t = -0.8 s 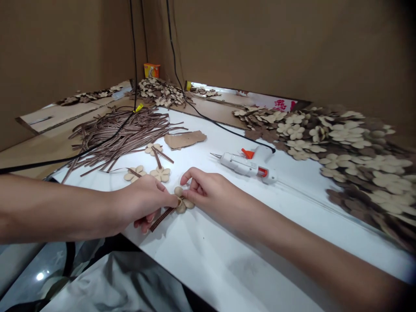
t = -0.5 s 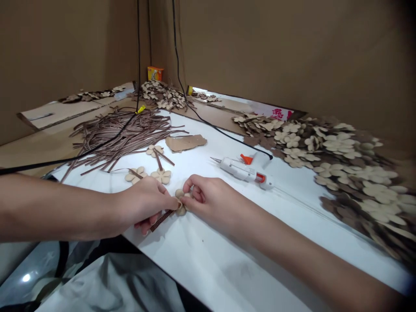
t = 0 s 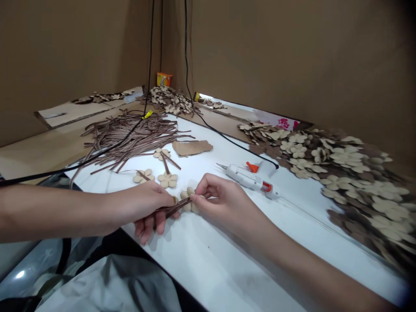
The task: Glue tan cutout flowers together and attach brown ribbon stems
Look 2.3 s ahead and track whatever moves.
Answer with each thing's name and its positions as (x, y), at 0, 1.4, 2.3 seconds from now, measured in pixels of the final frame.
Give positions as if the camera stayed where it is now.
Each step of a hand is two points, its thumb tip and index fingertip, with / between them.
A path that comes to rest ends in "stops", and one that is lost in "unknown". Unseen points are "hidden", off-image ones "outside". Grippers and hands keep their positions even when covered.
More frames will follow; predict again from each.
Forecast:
tan cutout flower with brown ribbon stem: (188, 201) (200, 180) (109, 156)
left hand: (180, 203)/(177, 219) (205, 183)/(193, 184) (119, 156)/(104, 161)
right hand: (190, 195)/(198, 200) (204, 174)/(215, 170) (263, 149)/(254, 151)

